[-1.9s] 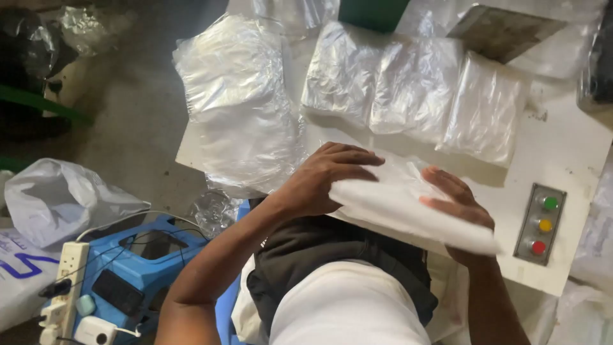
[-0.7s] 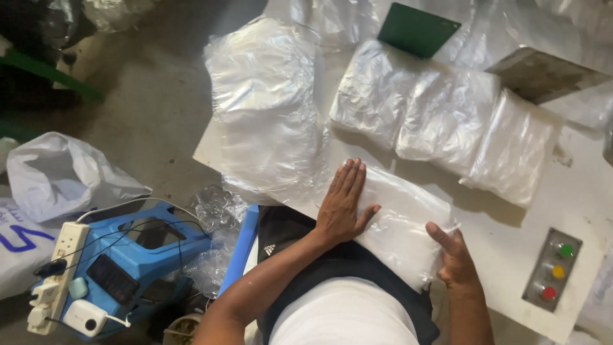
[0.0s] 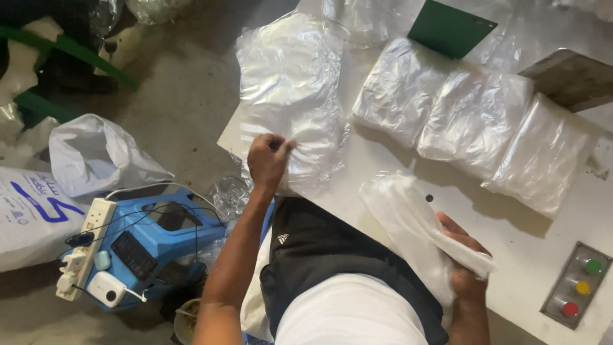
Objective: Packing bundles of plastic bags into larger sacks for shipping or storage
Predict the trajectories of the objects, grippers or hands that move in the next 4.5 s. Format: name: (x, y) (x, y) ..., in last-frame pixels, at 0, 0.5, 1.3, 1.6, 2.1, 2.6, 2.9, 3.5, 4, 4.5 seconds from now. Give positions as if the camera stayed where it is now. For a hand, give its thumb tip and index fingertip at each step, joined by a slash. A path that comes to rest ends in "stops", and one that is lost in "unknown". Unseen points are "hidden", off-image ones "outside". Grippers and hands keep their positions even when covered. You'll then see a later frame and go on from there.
folded bundle of plastic bags: (421, 230) (535, 271) (509, 269) (442, 252) (449, 237) (427, 230) (444, 195) (437, 221) (423, 216) (407, 238)
clear plastic wrapper bag: (292, 144) (429, 230) (421, 216) (398, 227) (429, 219) (420, 233) (442, 199) (446, 226) (433, 220) (410, 231)
left hand: (295, 142)/(284, 141) (429, 191)/(432, 203) (407, 203)/(398, 200) (399, 206)/(401, 191) (407, 230)/(432, 222) (450, 269)/(452, 264) (479, 326)/(481, 324) (414, 235)/(419, 215) (401, 216)/(415, 192) (411, 203)/(415, 180)
right hand: (455, 248)/(443, 238) (499, 280)/(501, 261) (456, 127)/(473, 103) (455, 256)/(451, 237) (442, 261)/(431, 263) (433, 245)/(433, 237) (396, 246)/(392, 238) (406, 214)/(406, 183) (416, 206)/(444, 179) (431, 196)/(434, 191)

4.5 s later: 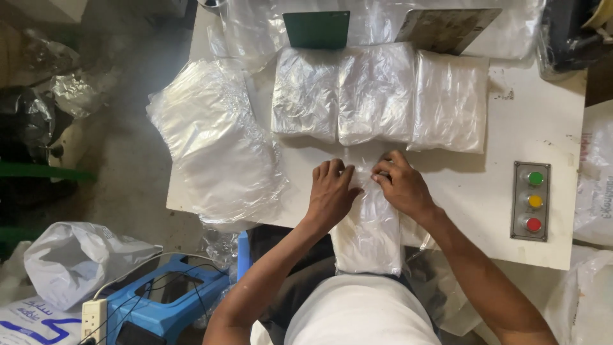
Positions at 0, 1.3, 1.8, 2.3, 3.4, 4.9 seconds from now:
folded bundle of plastic bags: (368, 225) (331, 186) (329, 178) (352, 186) (309, 89) (307, 94)
clear plastic wrapper bag: (368, 218) (331, 186) (329, 178) (352, 186) (309, 89) (307, 94)
left hand: (359, 192)/(353, 171) (327, 209)/(324, 198) (329, 197)/(323, 190) (375, 208)/(375, 203) (290, 98)/(254, 69) (219, 32)/(243, 72)
right hand: (374, 179)/(374, 173) outside/(589, 40) (577, 80)/(579, 87) (378, 192)/(383, 208) (434, 235)/(437, 231) (531, 64)/(547, 92)

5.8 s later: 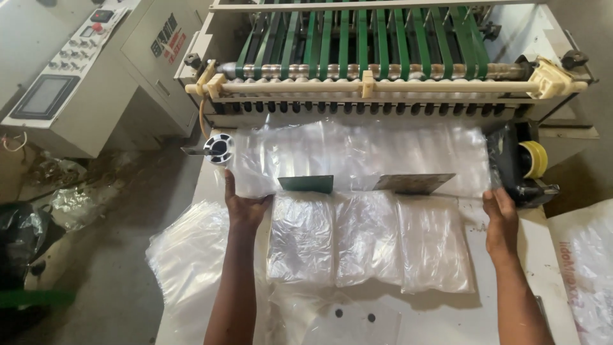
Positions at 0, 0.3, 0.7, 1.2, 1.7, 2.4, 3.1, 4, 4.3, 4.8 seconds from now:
folded bundle of plastic bags: (292, 158) (291, 160) (294, 153) (162, 187) (278, 337) (352, 342) (363, 327) outside outside outside
folded bundle of plastic bags: (417, 158) (426, 160) (417, 157) (494, 242) (501, 285) stops
left hand: (227, 173)/(247, 172) (232, 163)/(249, 168) (273, 160)/(274, 163) (191, 215)/(145, 222) outside outside outside outside (268, 331)/(260, 325) outside
right hand: (490, 193)/(501, 188) (500, 171)/(490, 176) (436, 163)/(449, 168) (506, 314)/(502, 268) (339, 336)/(344, 303) (376, 327)/(375, 308) outside outside/(387, 340) outside outside

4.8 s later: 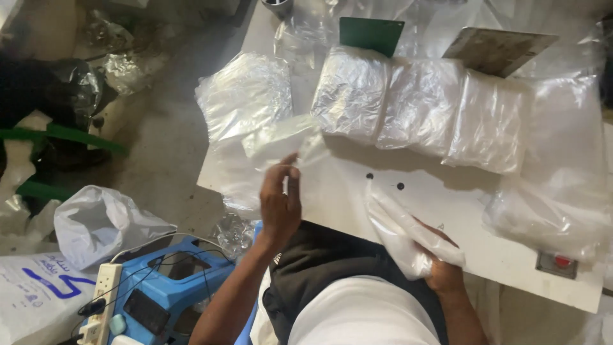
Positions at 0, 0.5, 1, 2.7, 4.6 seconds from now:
folded bundle of plastic bags: (407, 230) (425, 228) (419, 234) (372, 209) (403, 171)
folded bundle of plastic bags: (556, 172) (556, 172) (556, 172) (556, 172) (547, 269)
clear plastic wrapper bag: (285, 142) (396, 202) (391, 200) (384, 211) (416, 172)
left hand: (294, 172)/(297, 171) (335, 187)/(374, 199) (359, 197)/(357, 192) (391, 220)/(388, 197) (458, 258)/(450, 204)
right hand: (416, 241)/(416, 222) (436, 260)/(430, 238) (436, 253)/(437, 221) (408, 222)/(404, 202) outside

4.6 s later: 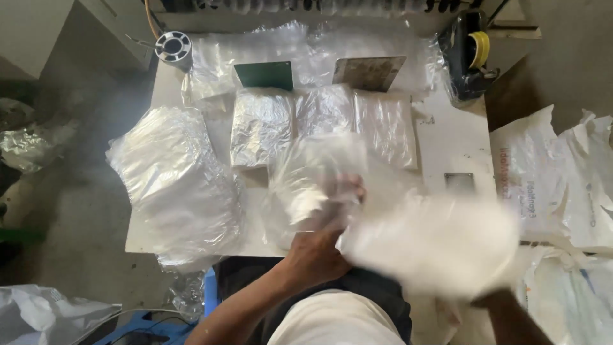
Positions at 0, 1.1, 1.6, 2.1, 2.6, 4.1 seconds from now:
folded bundle of plastic bags: (316, 187) (300, 223) (300, 223) hidden hidden hidden
folded bundle of plastic bags: (436, 240) (330, 311) (320, 254) (310, 223) (312, 227) (367, 215)
clear plastic wrapper bag: (316, 187) (302, 229) (302, 229) (302, 229) hidden hidden
left hand: (369, 251)/(350, 207) (296, 271)/(335, 288) (287, 241)/(286, 237) (302, 225)/(296, 199) (296, 222)/(278, 195) (278, 215)/(287, 218)
right hand: (502, 208)/(502, 198) (352, 303)/(334, 285) (330, 264)/(331, 241) (255, 245)/(253, 213) (341, 227)/(368, 201) (395, 271)/(385, 243)

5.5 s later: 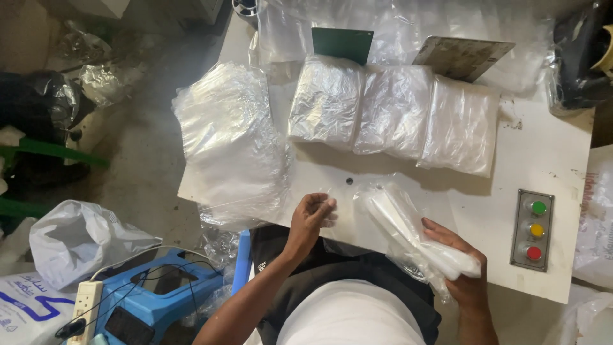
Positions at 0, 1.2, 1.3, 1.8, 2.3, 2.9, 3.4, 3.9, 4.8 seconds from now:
folded bundle of plastic bags: (417, 235) (359, 235) (361, 231) (406, 217) (389, 213) (365, 205) (363, 209) (373, 203) (376, 252)
clear plastic wrapper bag: (378, 216) (315, 220) (317, 217) (376, 206) (375, 208) (365, 205) (372, 214) (387, 204) (377, 245)
left hand: (331, 203)/(330, 201) (331, 219)/(329, 222) (331, 220)/(329, 224) (337, 214)/(337, 226) (354, 226)/(371, 216) (402, 244)/(404, 240) (413, 267)/(413, 242) (365, 214)/(372, 187) (380, 213)/(375, 199)
right hand: (424, 261)/(425, 234) (404, 229)/(391, 227) (400, 231)/(388, 225) (390, 255)/(385, 232) (394, 230)/(392, 216) (400, 227)/(393, 225) (415, 204)/(413, 191) (341, 219)/(359, 177) (393, 212)/(398, 203)

